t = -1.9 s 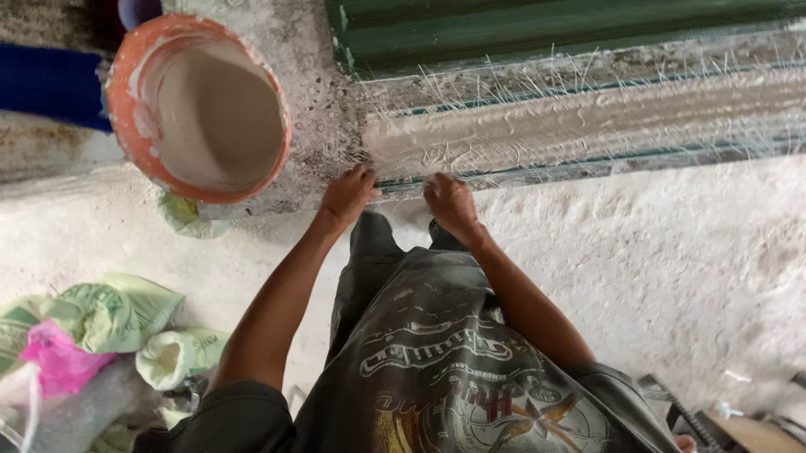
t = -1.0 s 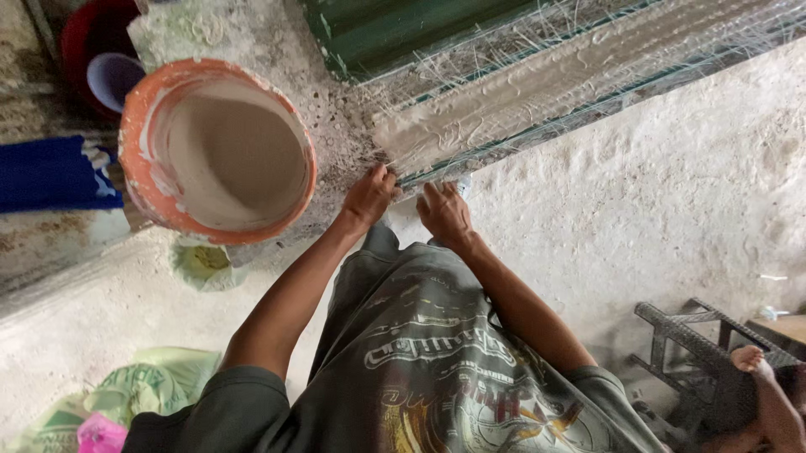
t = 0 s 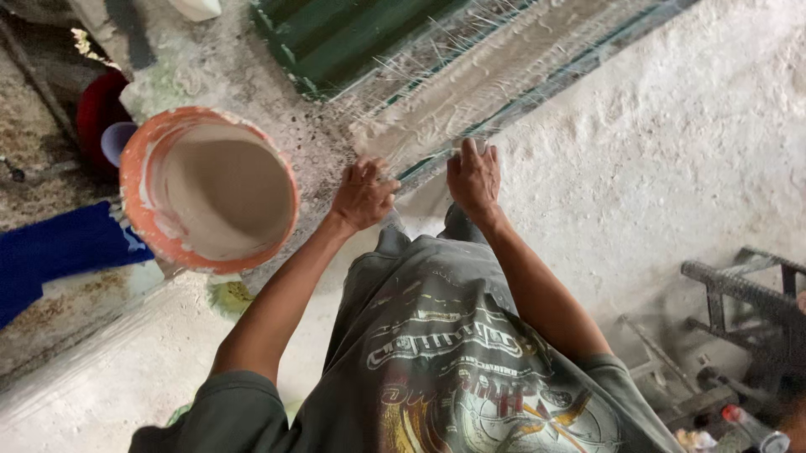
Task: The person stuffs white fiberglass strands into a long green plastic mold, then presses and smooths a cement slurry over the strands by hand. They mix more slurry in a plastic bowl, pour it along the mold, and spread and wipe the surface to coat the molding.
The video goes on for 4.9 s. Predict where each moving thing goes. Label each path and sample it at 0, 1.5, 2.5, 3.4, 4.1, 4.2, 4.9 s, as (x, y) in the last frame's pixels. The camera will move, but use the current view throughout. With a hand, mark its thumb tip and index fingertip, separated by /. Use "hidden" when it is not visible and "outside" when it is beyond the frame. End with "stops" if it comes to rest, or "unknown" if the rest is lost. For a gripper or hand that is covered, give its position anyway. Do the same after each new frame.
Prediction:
left hand: (384, 195)/(390, 187) (430, 161)/(440, 150) outside outside outside outside outside
right hand: (453, 160)/(460, 150) (461, 158)/(474, 134) outside outside outside outside outside

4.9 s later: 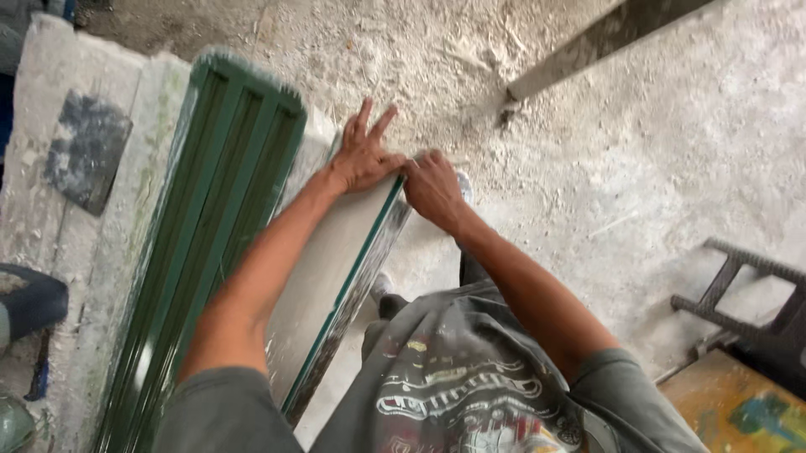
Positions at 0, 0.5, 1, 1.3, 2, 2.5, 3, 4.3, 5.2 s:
left hand: (417, 164)/(409, 158) (331, 179)/(341, 172) (346, 273)/(351, 257) (354, 275)/(354, 263) (356, 120)/(331, 118) (303, 180)/(286, 194) (332, 114)/(308, 129) (205, 367)/(199, 368) outside
right hand: (404, 179)/(406, 163) (394, 121)/(378, 144) (321, 195)/(318, 141) (315, 189)/(308, 138) (334, 98)/(320, 92) (347, 88)/(332, 112) (306, 129)/(292, 171) (187, 351)/(192, 375) outside

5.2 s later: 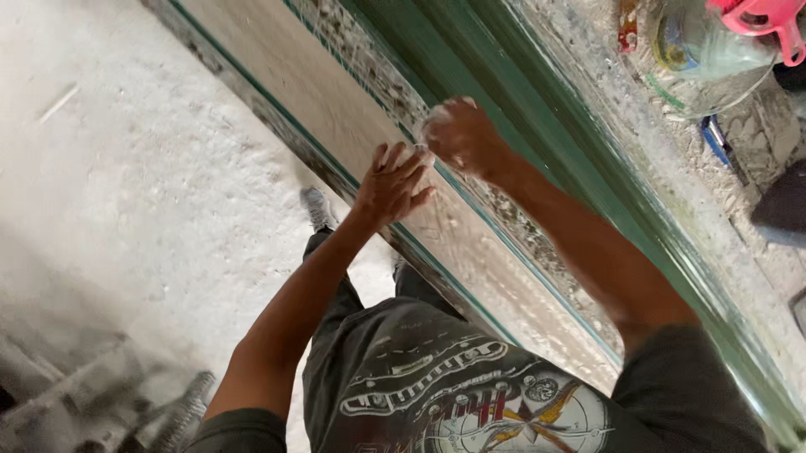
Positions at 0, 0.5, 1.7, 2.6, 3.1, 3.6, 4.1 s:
plaster-covered scraper with a white handle: hidden hidden outside outside (265, 128) (476, 235) (467, 165)
left hand: (432, 190)/(421, 164) (428, 198)/(440, 172) outside outside (220, 100)/(224, 110) (392, 230)/(397, 216) (435, 251)/(440, 234)
right hand: (428, 144)/(424, 133) (439, 236)/(451, 220) outside outside (295, 181)/(319, 147) (442, 225)/(443, 212) (438, 185)/(449, 176)

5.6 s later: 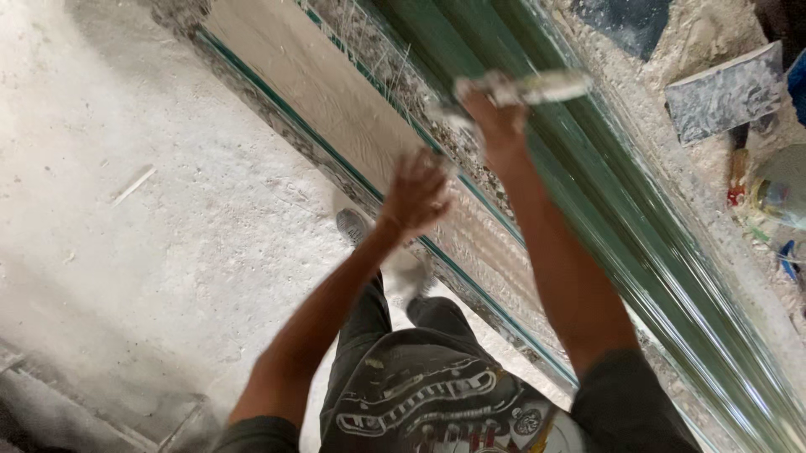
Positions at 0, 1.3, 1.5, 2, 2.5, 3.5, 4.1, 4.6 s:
plaster-covered scraper with a white handle: (523, 91) outside outside outside outside stops
left hand: (456, 195)/(452, 159) (358, 99)/(344, 63) (317, 52)/(302, 13) (258, 3)/outside (196, 107)/(173, 89) (443, 340)/(429, 322) (576, 442)/(561, 420) outside
right hand: (468, 95)/(476, 85) outside outside outside (225, 67)/(260, 44) (473, 274)/(493, 248) (602, 391)/(626, 364) outside/(666, 428)

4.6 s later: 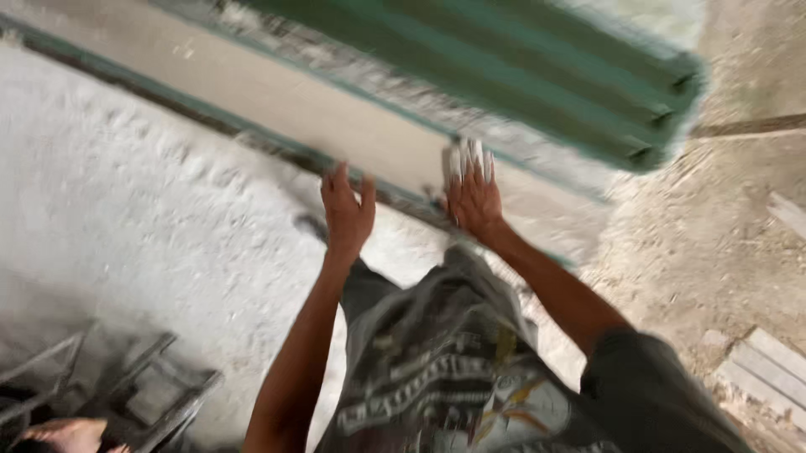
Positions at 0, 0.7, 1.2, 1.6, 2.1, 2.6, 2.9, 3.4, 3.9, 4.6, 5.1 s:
left hand: (372, 178)/(346, 157) (462, 229)/(434, 208) (417, 222)/(395, 208) (289, 156)/(271, 143) (52, 68)/(35, 60) outside outside outside outside outside outside
right hand: (438, 199)/(452, 166) (563, 233)/(570, 222) (490, 195)/(483, 186) (357, 119)/(344, 109) (148, 15)/(126, 4) outside outside outside outside outside outside

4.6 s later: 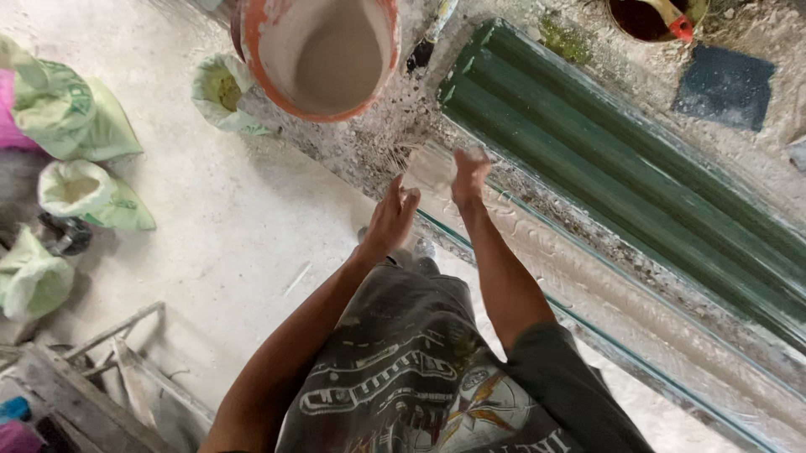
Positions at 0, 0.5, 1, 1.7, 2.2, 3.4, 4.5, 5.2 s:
small bent piece of thin wire: hidden hidden hidden hidden hidden outside outside (384, 131)
left hand: (417, 186)/(399, 168) (371, 181)/(374, 171) (388, 195)/(378, 177) outside outside outside outside (361, 108)/(360, 124)
right hand: (472, 128)/(468, 136) (437, 227)/(441, 223) (459, 213)/(465, 206) outside outside outside outside (419, 139)/(442, 124)

